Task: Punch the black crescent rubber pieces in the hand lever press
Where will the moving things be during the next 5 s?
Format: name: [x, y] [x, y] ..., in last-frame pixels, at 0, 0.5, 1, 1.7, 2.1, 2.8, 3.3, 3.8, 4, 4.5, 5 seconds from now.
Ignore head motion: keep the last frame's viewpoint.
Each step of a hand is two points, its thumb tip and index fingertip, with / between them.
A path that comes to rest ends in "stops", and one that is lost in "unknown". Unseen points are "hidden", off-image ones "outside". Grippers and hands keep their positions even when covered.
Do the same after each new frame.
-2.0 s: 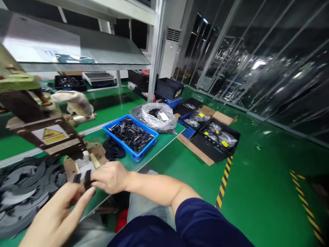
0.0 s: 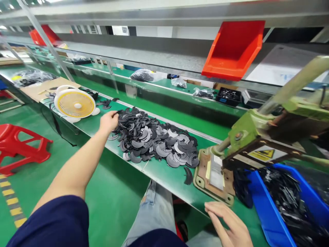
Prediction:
tape-wrapped press lever: [314, 159] [314, 159] [314, 159] [314, 159] [314, 159] [314, 159] [314, 159] outside [293, 209] [287, 206] [285, 204]
thin black strip: hidden hidden [308, 237] [307, 232] [247, 231] [228, 230] [210, 175] [214, 171] hidden hidden hidden
black crescent rubber piece: [188, 176] [188, 176] [188, 176] [188, 176] [188, 176] [188, 176] [188, 176] [188, 176] [188, 176] [186, 188] [179, 197]
right hand: [211, 215]/[206, 210] [233, 221]/[228, 212] [299, 238]/[299, 226] [314, 240]/[301, 226] [255, 240]/[244, 228] [244, 242]/[230, 226] [316, 234]/[327, 213] outside outside outside outside

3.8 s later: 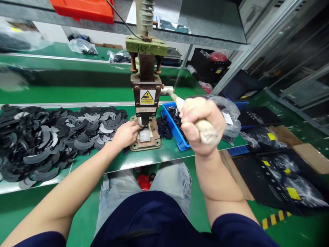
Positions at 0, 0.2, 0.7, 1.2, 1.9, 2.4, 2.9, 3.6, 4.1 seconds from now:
tape-wrapped press lever: [186, 110] [178, 122] [177, 121] [176, 121] [176, 121] [176, 122] [177, 119] stops
black crescent rubber piece: [125, 147] [125, 147] [126, 153] [119, 166] [134, 123] [139, 123] [141, 126] stops
black crescent rubber piece: hidden hidden hidden hidden hidden hidden hidden [105, 145] [116, 143]
left hand: [139, 130]/[142, 129] [136, 128]/[140, 128] [127, 168]/[126, 161] [111, 169]/[121, 163] [139, 124]/[133, 125] [145, 126]/[140, 125] [137, 122]/[137, 122] [100, 148]/[100, 144] [117, 146]/[118, 147]
right hand: [181, 125]/[185, 124] [172, 144]/[175, 147] stops

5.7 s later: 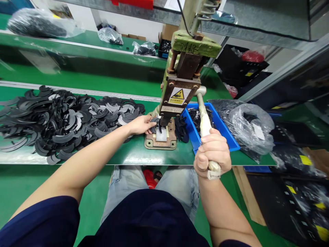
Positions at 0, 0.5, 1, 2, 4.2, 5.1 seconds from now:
tape-wrapped press lever: [205, 126] [205, 125] [293, 83] [296, 86] stops
black crescent rubber piece: [160, 127] [160, 127] [157, 129] [156, 151] hidden hidden
black crescent rubber piece: [154, 121] [155, 122] [150, 128] [148, 149] hidden hidden
left hand: [159, 125]/[154, 125] [159, 126]/[156, 125] [158, 127]/[150, 129] [153, 144]/[146, 142] [104, 162]/[106, 154] [132, 143]/[130, 134]
right hand: [199, 155]/[202, 157] [201, 154]/[202, 157] [241, 115]/[262, 92] [159, 154]/[157, 151] [186, 154]/[184, 149] [203, 138]/[206, 135]

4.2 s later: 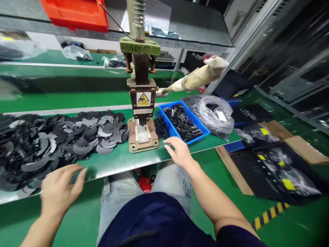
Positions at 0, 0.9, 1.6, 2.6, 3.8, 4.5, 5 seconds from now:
tape-wrapped press lever: [193, 80] [193, 80] [193, 80] [193, 80] [169, 118] stops
thin black strip: hidden [181, 131] [153, 149] [147, 162] hidden hidden hidden
left hand: [87, 177]/[88, 168] [115, 151]/[111, 143] [143, 157]/[145, 147] [143, 164]/[141, 163] [119, 131]/[122, 126] [107, 159]/[104, 148] [108, 177]/[113, 170]
right hand: [164, 147]/[162, 143] [179, 131]/[181, 128] [159, 149]/[157, 147] [147, 162]/[147, 162] [167, 141]/[170, 144] [166, 139]/[170, 142] [166, 139]/[170, 141]

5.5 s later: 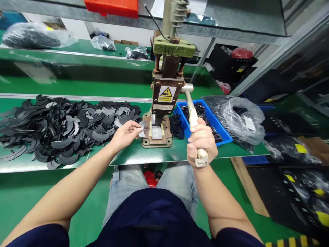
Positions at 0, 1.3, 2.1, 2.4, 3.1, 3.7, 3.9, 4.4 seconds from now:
tape-wrapped press lever: [194, 120] [195, 120] [193, 120] [193, 119] [192, 120] [193, 119] [194, 117] [247, 70]
black crescent rubber piece: [141, 129] [155, 125] [155, 125] [155, 125] [155, 125] [155, 125] [155, 125] [149, 131]
black crescent rubber piece: hidden hidden [129, 140] [146, 124] [149, 120] [149, 122] [150, 124] [141, 133]
left hand: [142, 128]/[139, 127] [129, 131]/[128, 128] [132, 143]/[130, 143] [151, 122]/[145, 126] [153, 121]/[147, 123] [154, 123]/[148, 124] [154, 123]/[149, 125] [148, 130]/[139, 134]
right hand: [189, 144]/[191, 147] [188, 145]/[191, 147] [189, 143]/[191, 146] [188, 143]/[191, 145] [190, 144]/[192, 146] [191, 142]/[193, 146] [196, 137]/[200, 139] [169, 134]/[171, 127]

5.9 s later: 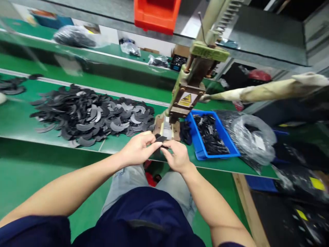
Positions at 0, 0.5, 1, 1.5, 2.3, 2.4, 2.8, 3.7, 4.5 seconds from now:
black crescent rubber piece: [157, 141] [158, 151] [158, 152] [109, 135] hidden hidden hidden hidden hidden
thin black strip: hidden hidden hidden hidden hidden hidden [218, 144] [190, 154] [175, 158]
left hand: [162, 143]/[150, 148] [162, 144]/[149, 149] [163, 145]/[150, 147] [111, 134]/[113, 135] [37, 113]/[34, 112] unknown
right hand: [162, 149]/[162, 147] [162, 151]/[164, 149] [163, 154]/[164, 151] [160, 151]/[159, 148] [169, 152]/[169, 150] [175, 155]/[174, 154] [216, 145]/[217, 142] [195, 158]/[194, 154] [179, 162]/[176, 157]

